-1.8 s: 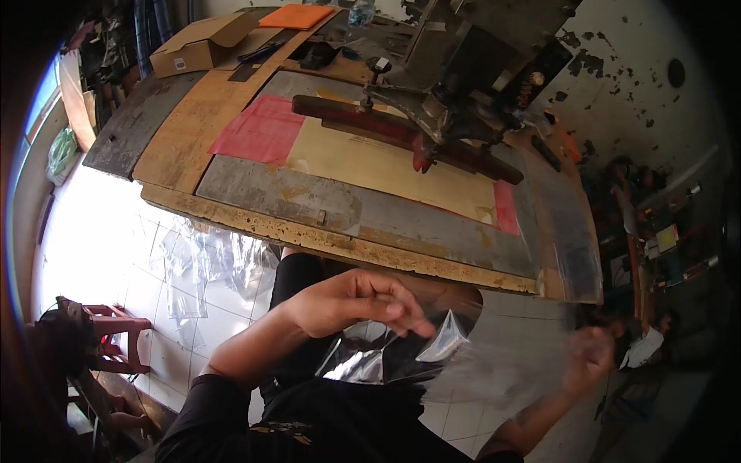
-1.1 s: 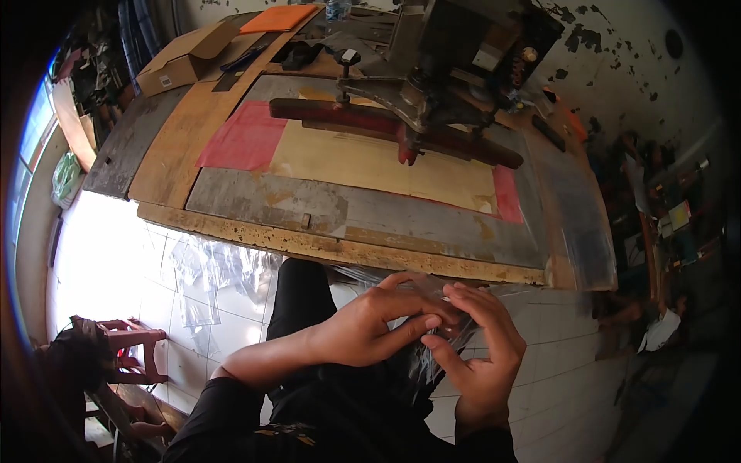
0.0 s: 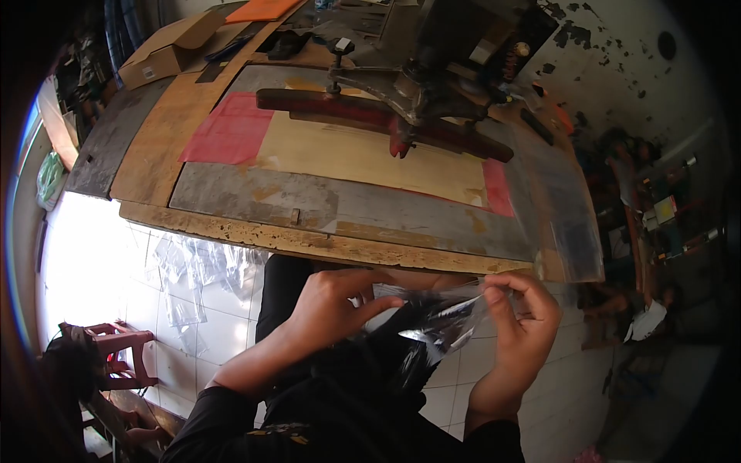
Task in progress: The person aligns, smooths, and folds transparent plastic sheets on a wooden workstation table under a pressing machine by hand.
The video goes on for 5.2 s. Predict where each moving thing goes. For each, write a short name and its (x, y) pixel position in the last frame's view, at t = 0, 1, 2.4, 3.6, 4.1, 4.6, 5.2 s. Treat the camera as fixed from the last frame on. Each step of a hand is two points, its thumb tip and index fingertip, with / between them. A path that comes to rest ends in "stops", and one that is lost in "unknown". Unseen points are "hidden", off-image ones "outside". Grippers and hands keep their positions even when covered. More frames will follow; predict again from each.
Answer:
clear plastic sheet: (431, 324) (385, 313) (386, 245) (379, 251) (376, 252) (378, 256) (390, 249)
left hand: (394, 303)/(392, 280) (335, 210)/(330, 173) (325, 186)/(324, 164) (322, 183)/(323, 162) (324, 187)/(325, 166) (326, 191)/(324, 168) (327, 191)/(334, 176)
right hand: (481, 288)/(489, 280) (512, 234)/(509, 232) (483, 219)/(479, 206) (474, 237)/(479, 228) (483, 247)/(489, 242) (487, 235)/(491, 234) (497, 220)/(499, 221)

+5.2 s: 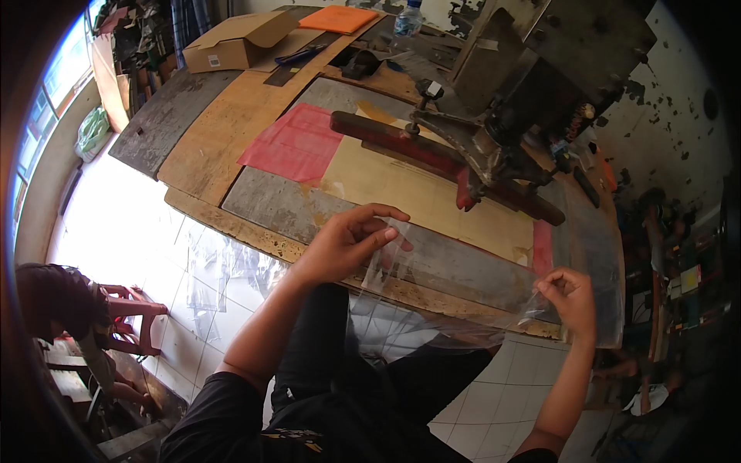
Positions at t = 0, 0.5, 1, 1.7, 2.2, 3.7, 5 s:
clear plastic sheet: (440, 299) (437, 298) (439, 299) (451, 304) (454, 306) (450, 305) (438, 301)
left hand: (394, 234)/(401, 219) (393, 236)/(397, 218) (395, 235)/(402, 220) (386, 225)/(389, 212) (386, 223)/(388, 208) (384, 220)/(384, 204) (387, 223)/(389, 208)
right hand: (540, 285)/(541, 286) (539, 284)/(543, 286) (541, 287)/(546, 288) (549, 297)/(555, 296) (554, 291)/(558, 288) (559, 285)/(559, 275) (551, 278)/(552, 270)

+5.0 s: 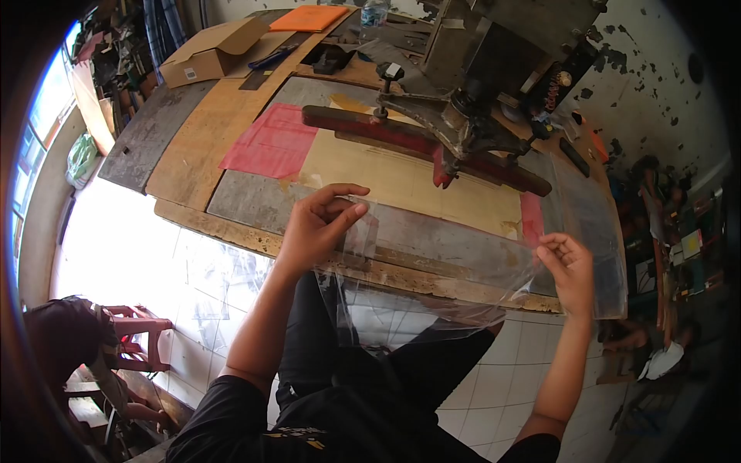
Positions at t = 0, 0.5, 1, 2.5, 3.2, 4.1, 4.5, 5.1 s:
clear plastic sheet: (423, 281) (417, 286) (414, 269) (419, 250) (411, 244) (413, 242) (417, 240) (424, 239)
left hand: (362, 207)/(364, 192) (366, 198)/(362, 175) (362, 171)/(367, 162) (378, 204)/(371, 163) (378, 203)/(367, 164) (382, 203)/(369, 164) (381, 206)/(369, 164) (377, 207)/(368, 165)
right hand: (540, 248)/(541, 240) (517, 230)/(519, 223) (500, 206)/(502, 203) (494, 204)/(496, 195) (493, 205)/(497, 195) (499, 211)/(501, 197) (497, 204)/(500, 194) (497, 203)/(500, 195)

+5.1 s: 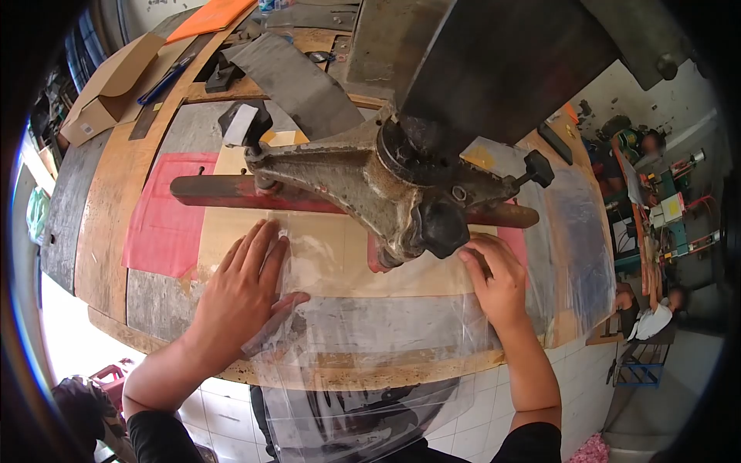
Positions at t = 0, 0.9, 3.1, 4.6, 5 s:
clear plastic sheet: (368, 336) (367, 344) (360, 335) (351, 343) (351, 343)
right hand: (466, 254)/(471, 244) (466, 256)/(471, 247) (492, 289)/(494, 295) stops

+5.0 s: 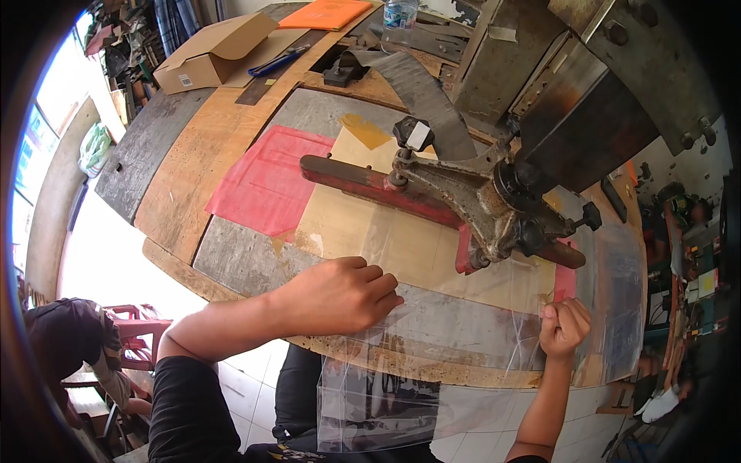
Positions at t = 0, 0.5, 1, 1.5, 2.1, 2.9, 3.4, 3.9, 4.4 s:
left hand: (389, 303)/(371, 299) (389, 304)/(371, 299) (387, 281)/(392, 244) (360, 274)/(387, 231) (388, 285)/(388, 233) unknown
right hand: (547, 304)/(550, 313) (548, 303)/(551, 309) (538, 293)/(542, 275) (529, 292)/(537, 266) (527, 293)/(537, 267) (525, 294)/(536, 271) (525, 294)/(534, 276) (547, 281)/(547, 277) (545, 283)/(546, 279)

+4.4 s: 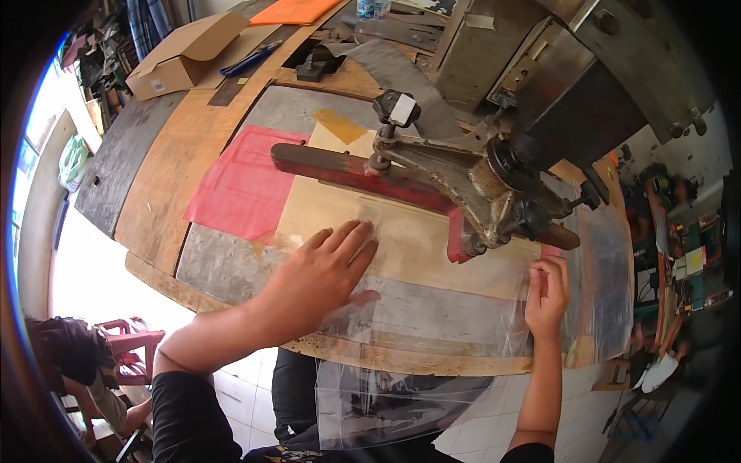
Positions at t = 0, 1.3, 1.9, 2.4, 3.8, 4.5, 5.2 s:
left hand: (374, 293)/(369, 241) (365, 288)/(356, 223) (364, 288)/(361, 223) (356, 285)/(360, 220) unknown
right hand: (533, 269)/(533, 265) (515, 268)/(520, 251) (515, 267)/(522, 252) (514, 267)/(522, 252) (513, 267)/(520, 251) (517, 270)/(522, 262) (545, 311)/(545, 314)

